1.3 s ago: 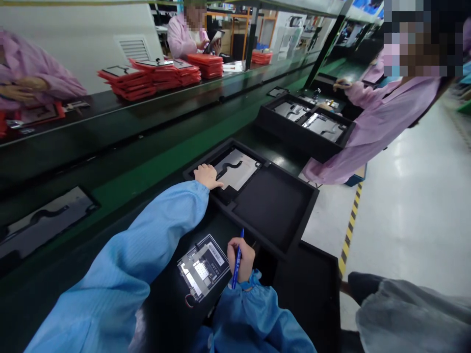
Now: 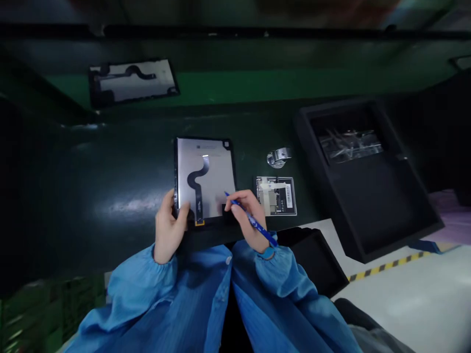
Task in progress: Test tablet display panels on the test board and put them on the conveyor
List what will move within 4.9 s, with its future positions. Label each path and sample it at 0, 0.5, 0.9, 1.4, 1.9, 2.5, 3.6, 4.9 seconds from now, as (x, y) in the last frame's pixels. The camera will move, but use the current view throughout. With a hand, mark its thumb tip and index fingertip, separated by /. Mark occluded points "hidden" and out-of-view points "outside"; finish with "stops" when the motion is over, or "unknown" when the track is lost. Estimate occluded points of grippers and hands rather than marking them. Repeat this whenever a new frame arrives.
tablet display panel: (205, 182) (207, 182) (209, 182) (215, 189) (219, 183) stops
blue pen: (252, 221) (236, 226) (244, 215) (241, 177) (294, 202) (285, 203) stops
left hand: (188, 201)/(181, 187) (187, 204)/(189, 186) (187, 205)/(191, 186) (186, 191)/(190, 176) (246, 200)/(247, 193) (249, 196)/(250, 193) stops
right hand: (234, 204)/(230, 201) (207, 210)/(218, 222) (217, 196)/(228, 208) (212, 174)/(229, 172) (274, 188)/(277, 190) (271, 191)/(271, 191) stops

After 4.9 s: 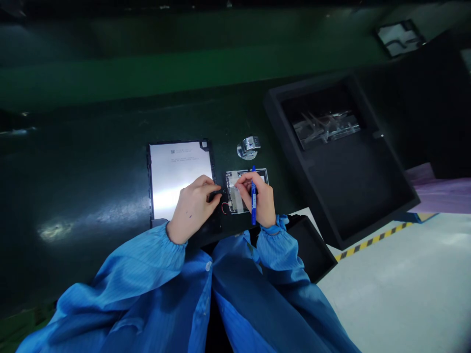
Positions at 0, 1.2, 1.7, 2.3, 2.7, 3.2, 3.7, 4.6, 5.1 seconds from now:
tablet display panel: (181, 182) (181, 182) (240, 187) (182, 203) (182, 205) (188, 200) (182, 201) hidden hidden
blue pen: (253, 197) (229, 207) (290, 193) (271, 196) (262, 195) (259, 219) (215, 228) (253, 191) (276, 283)
test circuit board: (246, 191) (248, 189) (247, 191) (245, 194) (244, 192) (222, 207) stops
left hand: (218, 192)/(221, 189) (128, 207)/(145, 199) (194, 209)/(207, 196) (137, 198)/(160, 193) (138, 198)/(157, 192) (138, 199)/(162, 190) (131, 204)/(164, 194) unknown
right hand: (239, 186)/(238, 185) (218, 232)/(213, 173) (253, 173)/(253, 145) (254, 181)/(250, 176) (258, 179)/(251, 187) (238, 195)/(244, 172) (198, 215)/(241, 169) (230, 159)/(235, 177) (238, 270)/(244, 254)

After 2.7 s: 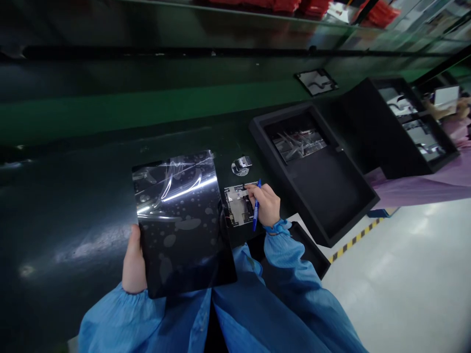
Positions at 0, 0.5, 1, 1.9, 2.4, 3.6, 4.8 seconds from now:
tablet display panel: (183, 224) (188, 218) (186, 220) hidden hidden (195, 234) (198, 219)
blue pen: (257, 206) (260, 226) (224, 239) (255, 203) (285, 268) (245, 212) (221, 153)
test circuit board: (243, 204) (235, 218) stops
right hand: (252, 192)/(246, 200) (240, 207)/(242, 187) (206, 230)/(242, 186) (235, 179)/(238, 193) (257, 263)/(257, 254) (214, 219)/(213, 211) (205, 149)/(203, 152)

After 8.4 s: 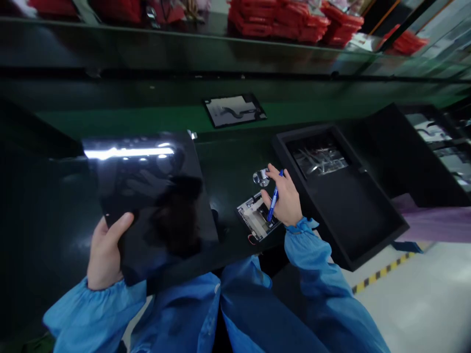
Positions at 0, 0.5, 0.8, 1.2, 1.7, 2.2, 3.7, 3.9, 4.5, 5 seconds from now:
tablet display panel: (151, 204) (152, 84) (116, 91) (71, 103) hidden hidden hidden hidden hidden hidden
tablet display panel: (318, 157) (318, 157) (318, 157) (318, 157) (318, 157) (318, 157) (199, 198) (198, 210) (203, 205) (202, 203)
blue pen: (275, 196) (274, 195) (274, 195) (275, 195) (275, 194) (282, 200) (321, 220) (312, 225) (264, 248) (233, 245)
black foam tray: (339, 192) (339, 192) (339, 192) (339, 192) (339, 192) (339, 192) (348, 191) (336, 179) stops
left hand: (135, 209)/(132, 206) (126, 100)/(139, 86) (100, 99)/(112, 95) (121, 109)/(109, 100) (97, 90)/(77, 71) (252, 130)/(258, 112) (192, 211)/(183, 193) (188, 220)/(180, 205) (190, 204)/(195, 190) (185, 206)/(195, 195)
right hand: (264, 191)/(264, 177) (265, 185)/(267, 167) (268, 185)/(268, 171) (268, 184)/(268, 171) (269, 183)/(268, 172) (274, 189)/(274, 175) (319, 211)/(325, 205) (299, 211)/(306, 200) (250, 222)/(239, 214) (204, 230)/(216, 244)

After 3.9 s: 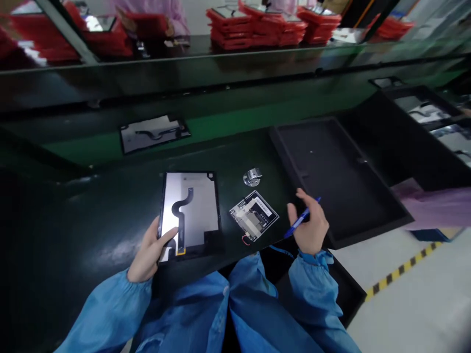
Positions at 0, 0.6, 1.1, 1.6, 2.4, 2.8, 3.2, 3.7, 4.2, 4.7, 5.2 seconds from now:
blue pen: (302, 218) (249, 245) (222, 245) (225, 237) (224, 207) (250, 212) (245, 218) (245, 218) (245, 218) (244, 219) (235, 226)
test circuit board: (254, 216) (254, 216) (254, 216) (254, 216) (254, 216) (246, 211) stops
left hand: (179, 225)/(173, 212) (181, 210)/(186, 196) (177, 212)/(186, 201) (177, 213)/(184, 202) (202, 220)/(208, 210) (214, 219)/(216, 212) (221, 215)/(223, 214) (221, 218)/(223, 216) (220, 217)/(223, 217) (221, 217)/(224, 216) (159, 232)/(158, 210)
right hand: (288, 206)/(293, 194) (236, 221)/(227, 214) (195, 234)/(207, 246) (199, 226)/(210, 237) (201, 211)/(217, 203) (240, 204)/(237, 197) (238, 207)/(233, 202) (237, 208)/(234, 203) (237, 208)/(233, 202) (231, 211)/(233, 202) (223, 247)/(219, 201)

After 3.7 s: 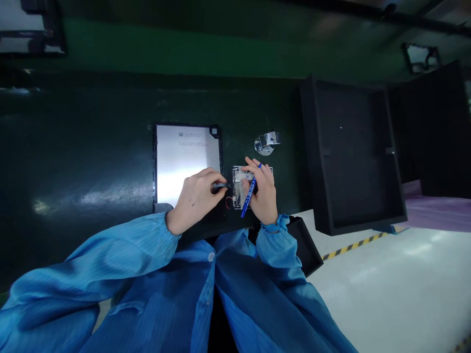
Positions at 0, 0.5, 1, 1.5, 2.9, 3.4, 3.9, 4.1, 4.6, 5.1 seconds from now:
tablet display panel: (187, 171) (187, 171) (187, 171) (187, 171) (182, 179) (183, 176) (183, 172) (184, 171) (185, 170) (196, 178)
blue pen: (250, 192) (250, 193) (250, 193) (238, 199) (262, 201) (267, 198) (238, 201) (234, 198) (222, 200) (268, 145)
left hand: (223, 186)/(225, 185) (222, 186)/(225, 186) (223, 186)/(226, 185) (142, 191)/(142, 163) (142, 157)/(162, 155) unknown
right hand: (244, 179)/(240, 172) (244, 179)/(240, 171) (236, 182)/(241, 171) (220, 218)/(225, 166) (243, 169)/(239, 152) (260, 177)/(257, 186) (220, 187)/(242, 145) (217, 180)/(237, 140) (201, 186)/(233, 144) (240, 108)/(246, 125)

